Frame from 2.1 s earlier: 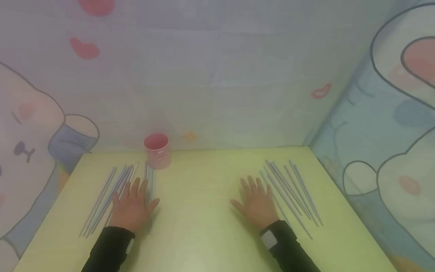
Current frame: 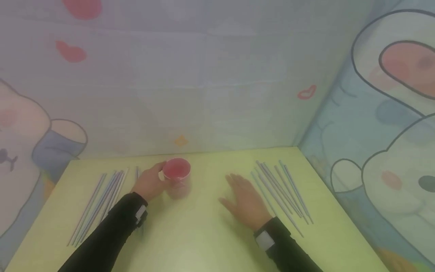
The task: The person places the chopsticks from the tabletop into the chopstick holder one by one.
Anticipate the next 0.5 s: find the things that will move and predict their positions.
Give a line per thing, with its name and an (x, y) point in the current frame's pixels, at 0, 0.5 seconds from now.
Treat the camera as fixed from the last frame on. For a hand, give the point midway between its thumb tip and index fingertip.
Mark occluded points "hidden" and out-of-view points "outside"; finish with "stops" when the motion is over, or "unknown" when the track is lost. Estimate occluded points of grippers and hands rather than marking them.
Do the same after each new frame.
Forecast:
pink cup holder: (177, 178) (195, 194)
left hand: (182, 168) (199, 183)
right hand: (230, 182) (209, 182)

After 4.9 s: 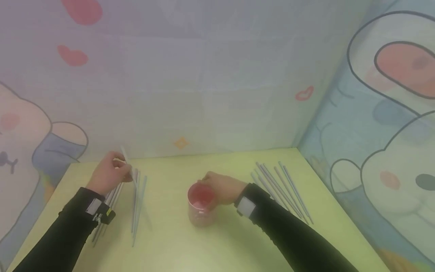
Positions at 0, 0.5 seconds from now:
pale green chopstick: (136, 185) (140, 158)
left hand: (141, 161) (139, 138)

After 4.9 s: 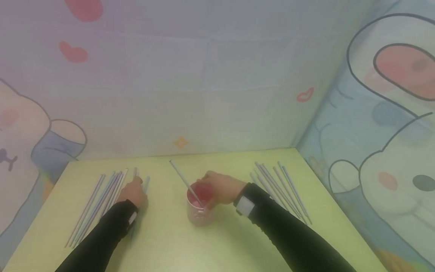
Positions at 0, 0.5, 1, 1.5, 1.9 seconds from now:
light blue chopstick: (141, 208) (142, 205) (140, 199) (137, 191) (136, 173)
left hand: (153, 185) (155, 180) (149, 173) (143, 162) (137, 150)

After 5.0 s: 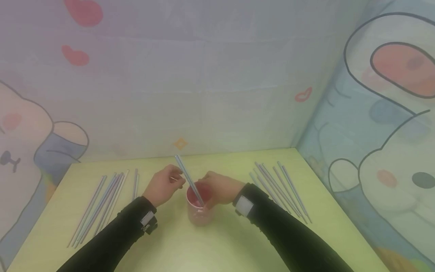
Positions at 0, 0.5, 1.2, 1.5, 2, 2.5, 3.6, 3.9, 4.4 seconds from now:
pale yellow-green chopstick: (137, 187) (137, 187) (137, 187) (133, 202) (135, 207) (137, 207) (140, 198) (138, 184) (146, 160)
left hand: (191, 173) (160, 177) (148, 182) (149, 182) (156, 186) (158, 187) (148, 168) (142, 158) (150, 141)

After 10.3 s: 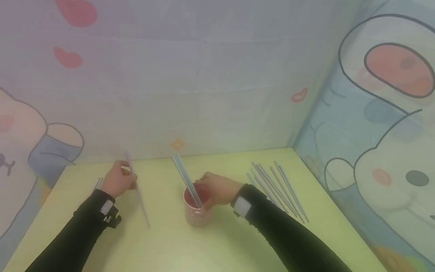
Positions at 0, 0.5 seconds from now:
lavender chopstick: (138, 190) (144, 164)
left hand: (145, 167) (148, 147)

